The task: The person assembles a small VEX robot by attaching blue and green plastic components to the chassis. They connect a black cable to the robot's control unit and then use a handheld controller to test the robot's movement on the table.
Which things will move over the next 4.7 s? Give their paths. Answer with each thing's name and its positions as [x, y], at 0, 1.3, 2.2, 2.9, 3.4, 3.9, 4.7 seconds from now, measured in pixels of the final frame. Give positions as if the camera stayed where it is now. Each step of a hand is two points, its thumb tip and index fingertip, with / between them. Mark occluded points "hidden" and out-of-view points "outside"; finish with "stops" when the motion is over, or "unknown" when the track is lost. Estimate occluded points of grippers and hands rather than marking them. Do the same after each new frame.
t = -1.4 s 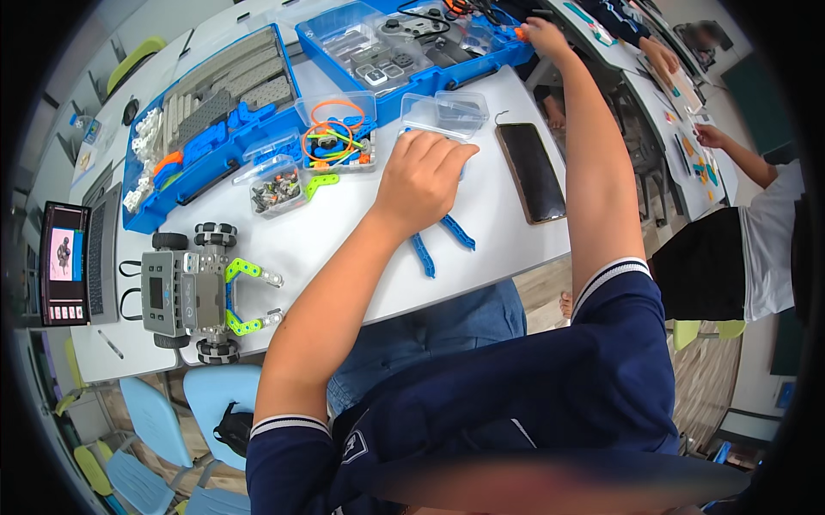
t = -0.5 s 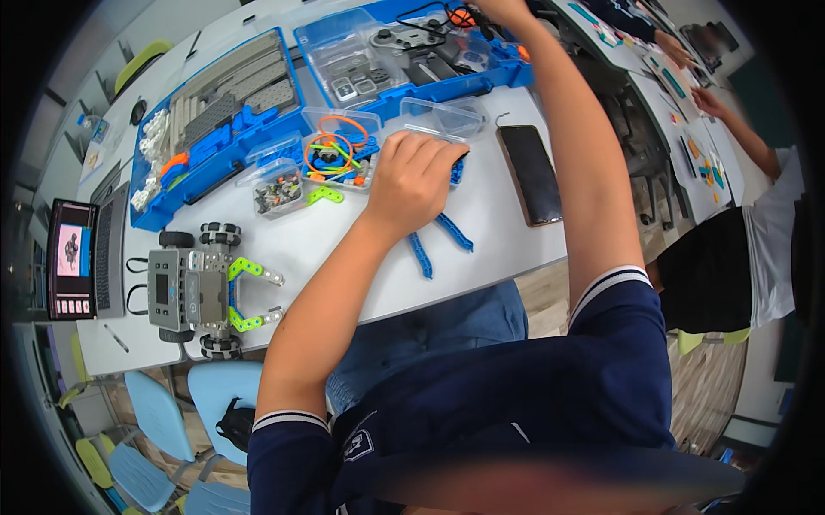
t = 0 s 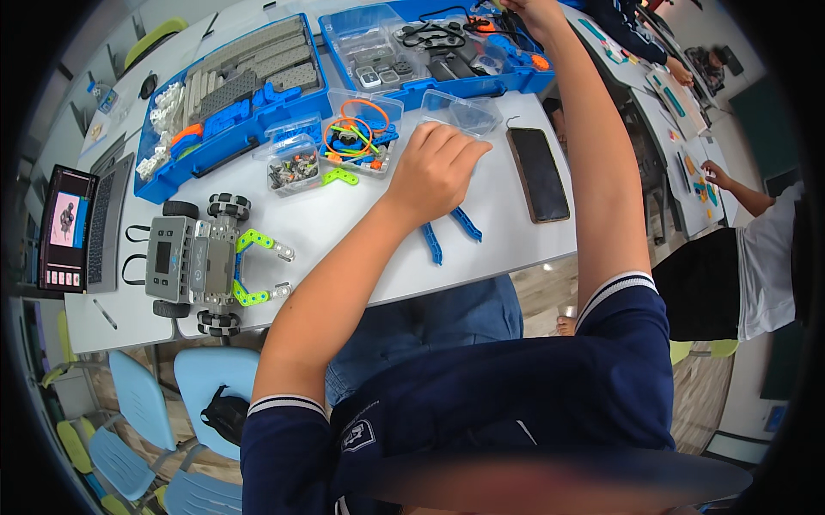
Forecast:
gray VEX robot with green claw: [204, 263] [204, 263] [206, 257] [212, 248] [211, 250] stops
black connector cable: hidden [249, 252] [194, 332] [239, 272] [247, 282] [251, 279] [251, 296]
left hand: [467, 159]/[486, 148] [288, 318]/[284, 296] [216, 292]/[210, 298] [227, 295]/[222, 304] [224, 292]/[218, 303] [224, 290]/[219, 298] [195, 303]/[197, 288]
right hand: outside [353, 272]/[346, 247] [240, 241]/[209, 220] [222, 224]/[213, 198] [221, 230]/[207, 220] [221, 236]/[208, 224] [226, 236]/[207, 227]

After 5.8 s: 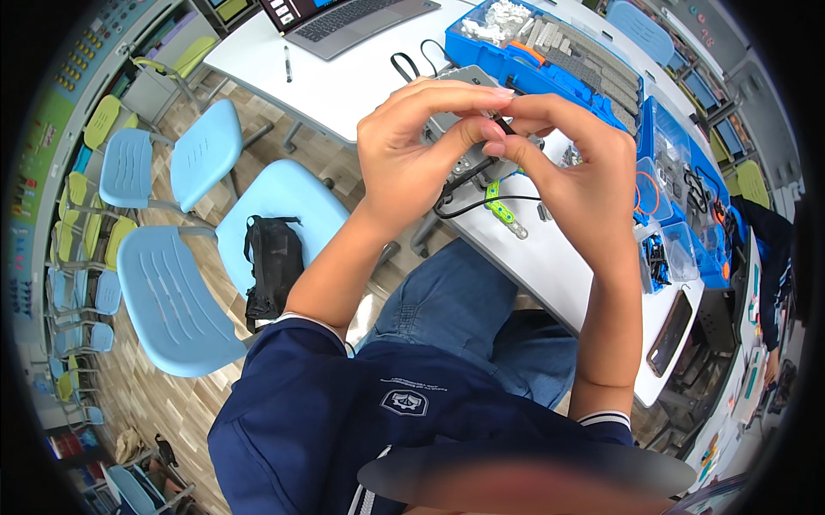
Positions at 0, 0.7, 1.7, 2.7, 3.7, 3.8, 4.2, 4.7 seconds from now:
gray VEX robot with green claw: [467, 157] [474, 134] [469, 130] [485, 132] [506, 135] [506, 136] [507, 135] [513, 139]
black connector cable: [496, 200] [551, 170] [558, 165] [554, 95] [512, 94] [510, 93] [517, 105] [524, 124]
left hand: [493, 124]/[499, 100] [464, 154]/[458, 87] [460, 160]/[415, 66] [509, 166]/[454, 102] [534, 178]/[504, 124] stops
right hand: [497, 143]/[506, 113] [504, 124]/[513, 123] [564, 88]/[558, 97] [477, 18]/[468, 16] [476, 99]/[477, 99] [473, 100]/[477, 100] [478, 100]/[481, 105] [498, 103]/[489, 103]

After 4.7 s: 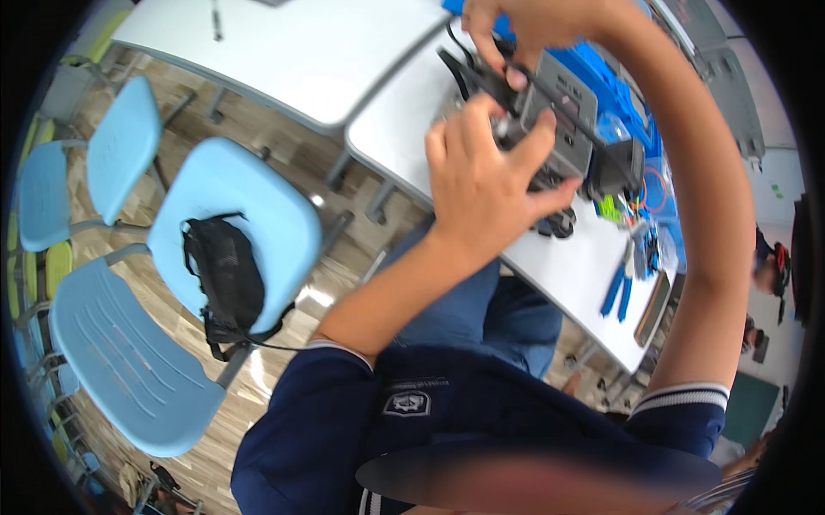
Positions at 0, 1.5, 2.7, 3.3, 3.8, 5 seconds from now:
gray VEX robot with green claw: [548, 131] [536, 131] [530, 143] [523, 136] stops
black connector cable: [580, 126] [588, 140] [602, 207] stops
left hand: [562, 184]/[547, 121] [557, 171]/[517, 106] [520, 189]/[470, 112] [472, 163]/[406, 96] [418, 115]/[382, 84] [435, 180]/[386, 111]
right hand: [528, 80]/[516, 77] [515, 73]/[516, 59] [542, 64]/[540, 48] [695, 231]/[688, 217] [635, 318]/[633, 313] unknown

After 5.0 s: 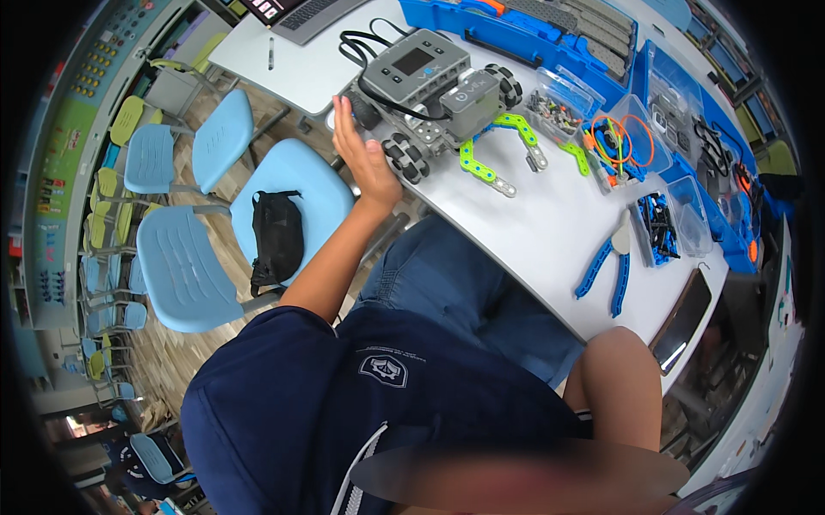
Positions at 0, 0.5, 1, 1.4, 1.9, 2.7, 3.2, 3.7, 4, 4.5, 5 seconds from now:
gray VEX robot with green claw: [432, 97] [432, 97] [448, 96] [462, 92] [468, 99] [473, 99] [458, 112] [431, 94] [443, 95] [444, 101] [436, 106]
black connector cable: [367, 93] [367, 93] [367, 93] [413, 87] [426, 87] [439, 96] hidden hidden hidden hidden hidden
left hand: [373, 141]/[344, 101] [376, 136]/[346, 100] [423, 123]/[417, 98] [458, 157]/[457, 119] [450, 142]/[451, 125] [451, 142]/[453, 119] [408, 132]/[424, 109] [393, 114]/[393, 80] [401, 126]/[402, 90] [397, 127]/[409, 90] [398, 129]/[410, 99]

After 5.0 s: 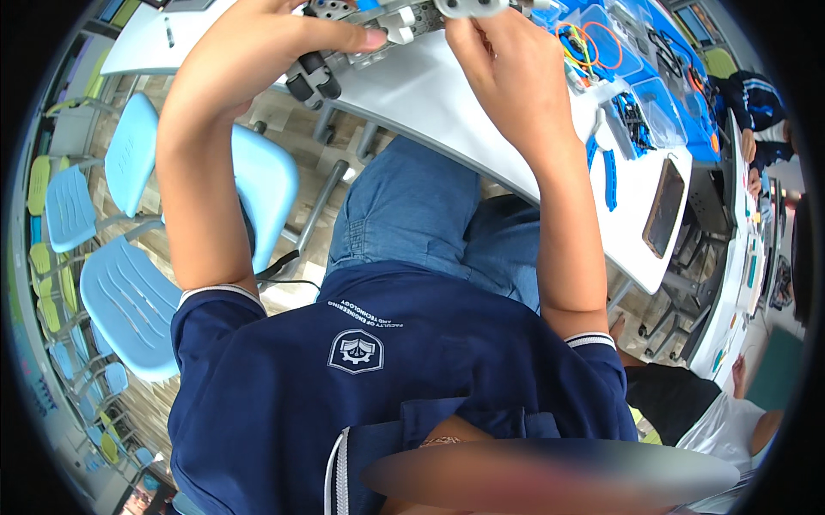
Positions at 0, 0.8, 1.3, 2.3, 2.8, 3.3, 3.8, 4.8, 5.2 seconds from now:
gray VEX robot with green claw: [393, 23] [372, 22] [390, 9] [438, 26] [459, 25] [454, 23] [455, 20] [493, 36] [506, 33]
blue-handled pin pliers: [602, 154] [602, 154] [602, 154] [635, 146] [688, 207] [619, 125] [627, 141] [597, 170] [582, 174]
left hand: [367, 47]/[370, 15] [379, 12]/[363, 3] [367, 13]/outside [411, 16]/[402, 6] [459, 26]/[442, 15] [436, 16]/[431, 15] [444, 21]/[431, 18] [498, 58]/[482, 49] [513, 61]/[491, 47]
right hand: [450, 38]/[467, 40] [513, 36]/[536, 56] [585, 161]/[627, 159] [684, 154]/[667, 112] [701, 223]/[716, 140] [618, 143]/[624, 118] [632, 143]/[646, 140] [536, 119]/[548, 121] [533, 112]/[533, 102]

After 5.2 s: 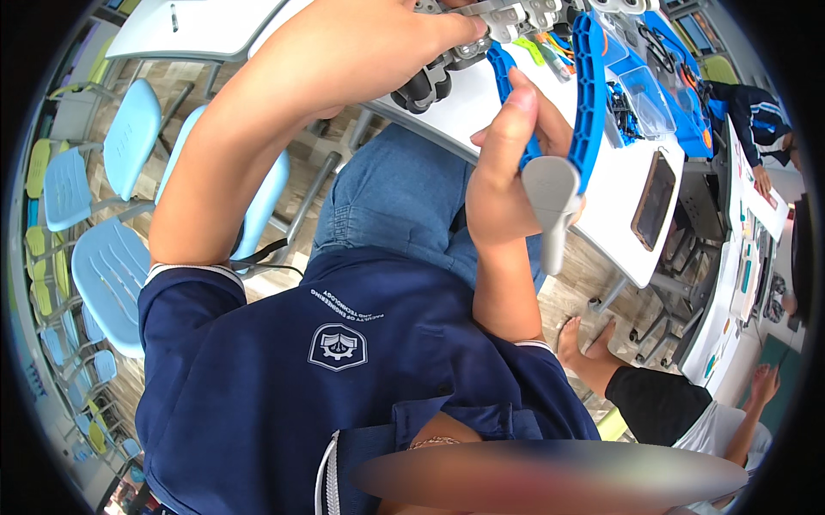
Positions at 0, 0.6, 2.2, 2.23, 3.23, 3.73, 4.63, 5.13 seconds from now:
gray VEX robot with green claw: [490, 21] [503, 21] [444, 41] [446, 34] [470, 41] [477, 56] stops
black connector cable: hidden hidden hidden hidden [486, 24] [499, 16] outside outside
blue-handled pin pliers: [557, 144] [585, 146] [318, 173] [330, 169] hidden hidden hidden hidden
left hand: [477, 29]/[463, 23] [486, 37]/[467, 21] [507, 22]/[477, 20] [508, 16]/[481, 18] [481, 104]/[475, 73] [283, 116]/[299, 125] [404, 210]/[410, 204] [407, 212]/[409, 208]
right hand: [504, 83]/[507, 76] [527, 99]/[528, 72] [343, 193]/[341, 171] [345, 192]/[346, 174] [392, 191]/[394, 153] [581, 185]/[533, 168] [582, 229]/[550, 211] [574, 252]/[547, 215]

